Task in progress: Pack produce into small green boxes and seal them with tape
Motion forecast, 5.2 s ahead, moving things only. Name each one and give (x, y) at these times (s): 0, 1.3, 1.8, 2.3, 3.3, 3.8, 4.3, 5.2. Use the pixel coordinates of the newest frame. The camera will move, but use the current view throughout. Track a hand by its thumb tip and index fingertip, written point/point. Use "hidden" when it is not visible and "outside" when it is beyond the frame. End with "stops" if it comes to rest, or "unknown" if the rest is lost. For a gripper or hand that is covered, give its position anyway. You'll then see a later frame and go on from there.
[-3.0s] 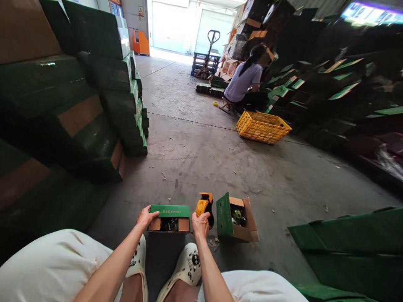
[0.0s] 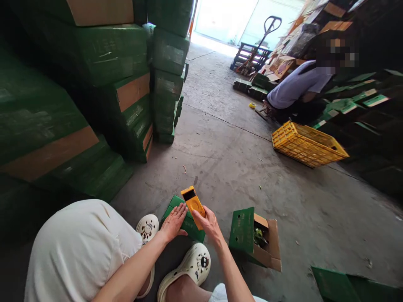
yellow tape dispenser: (194, 206) (186, 210) (193, 217) (191, 217) (192, 217) (195, 220) (213, 230) (212, 234)
small green cardboard box: (184, 220) (182, 220) (182, 220) (182, 220) (185, 217) (190, 219) (193, 222) (191, 222)
left hand: (185, 233)/(189, 209) (178, 199)/(176, 203) (159, 192)/(159, 197) (160, 199)/(160, 203) (170, 201)/(171, 195) (177, 233)/(184, 199) (174, 231)/(183, 201) (189, 238)/(199, 211)
right hand: (194, 210)/(197, 215) (187, 207)/(191, 216) (195, 214)/(204, 223) (191, 215)/(200, 223) (190, 218)/(196, 225) (194, 222)/(197, 228) (209, 230)/(215, 239) (209, 235)/(213, 242)

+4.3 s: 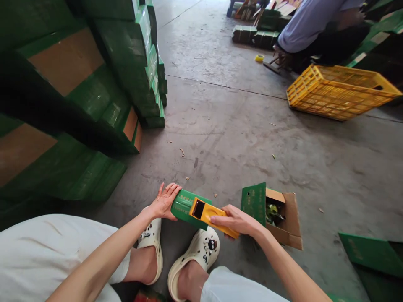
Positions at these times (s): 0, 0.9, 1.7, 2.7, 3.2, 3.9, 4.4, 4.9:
yellow tape dispenser: (212, 217) (212, 221) hidden (266, 254) (221, 223) (234, 209) (219, 218) (217, 217)
left hand: (175, 220)/(180, 188) (191, 226)/(198, 196) (188, 228)/(203, 206) (205, 234)/(213, 204) (202, 234)/(212, 204) (200, 198)/(191, 181) (203, 205)/(199, 205) (199, 202)/(197, 205)

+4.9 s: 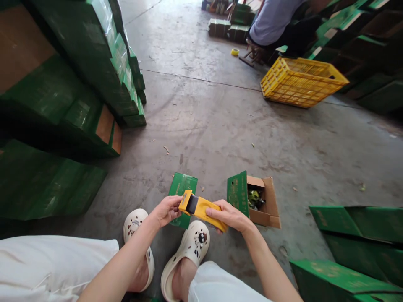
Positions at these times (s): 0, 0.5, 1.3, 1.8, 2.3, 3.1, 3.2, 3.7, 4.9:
yellow tape dispenser: (202, 210) (225, 218) (212, 206) (207, 205) (209, 213) (188, 205) (187, 207) (164, 188) (204, 230)
small green cardboard box: (181, 199) (181, 199) (181, 199) (176, 196) (167, 195) (163, 188) (160, 189) (149, 179) (163, 189)
left hand: (184, 198)/(183, 200) (161, 186)/(159, 190) (166, 188)/(161, 183) (184, 210)/(172, 185) (161, 196)/(153, 179) (163, 201)/(154, 182) (166, 207)/(159, 185) (144, 178)/(140, 166) (160, 202)/(153, 175)
right hand: (204, 211)/(208, 220) (222, 217)/(232, 224) (208, 208)/(218, 212) (202, 205)/(214, 211) (209, 214)/(216, 221) (184, 205)/(192, 212) (184, 205)/(191, 214) (164, 188)/(170, 197) (200, 227)/(205, 238)

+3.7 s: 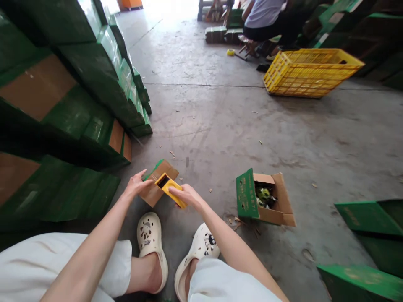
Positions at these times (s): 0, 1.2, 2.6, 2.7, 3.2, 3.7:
yellow tape dispenser: (171, 190) (211, 229) (198, 210) (199, 210) (204, 203) (61, 78)
small green cardboard box: (157, 183) (170, 191) (176, 192) (176, 192) (173, 187) outside
left hand: (152, 182)/(149, 171) (168, 204)/(160, 178) (175, 211)/(173, 185) (175, 212)/(174, 186) (174, 207)/(171, 177) (57, 183)/(32, 102)
right hand: (170, 189)/(176, 198) (207, 225)/(213, 237) (193, 205)/(198, 213) (195, 204)/(201, 215) (197, 195)/(204, 208) unknown

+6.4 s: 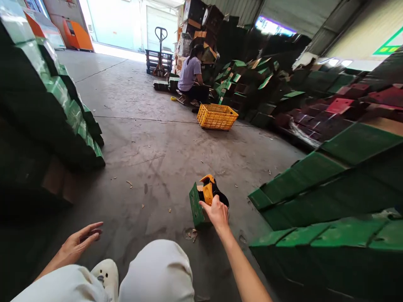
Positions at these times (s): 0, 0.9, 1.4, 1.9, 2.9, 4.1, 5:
yellow tape dispenser: (211, 190) (149, 187) (169, 192) (165, 191) hidden (147, 195) (145, 198)
small green cardboard box: (201, 205) (149, 209) (142, 215) (142, 215) (143, 216) (141, 216) (137, 218)
right hand: (202, 201)/(211, 200) (146, 199)/(152, 196) (165, 202)/(169, 201) (158, 208)/(164, 202) unknown

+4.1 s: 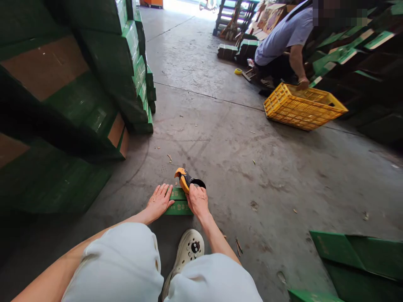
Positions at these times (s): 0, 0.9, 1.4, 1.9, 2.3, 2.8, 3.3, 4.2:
yellow tape dispenser: (187, 183) (185, 186) (176, 194) (177, 196) (177, 198) (171, 195) (171, 197) (169, 200)
left hand: (173, 200)/(173, 187) (169, 215)/(174, 191) (167, 216)/(173, 195) (166, 214)/(168, 190) (165, 214)/(168, 189) (165, 214)/(168, 191) (155, 193)/(161, 185) (158, 196)/(160, 195)
right hand: (189, 192)/(190, 189) (184, 197)/(187, 195) (183, 192)/(187, 201) (178, 197)/(179, 201) (178, 197)/(186, 202) (171, 192)/(182, 197) (173, 195)/(181, 200) (169, 199)/(181, 200)

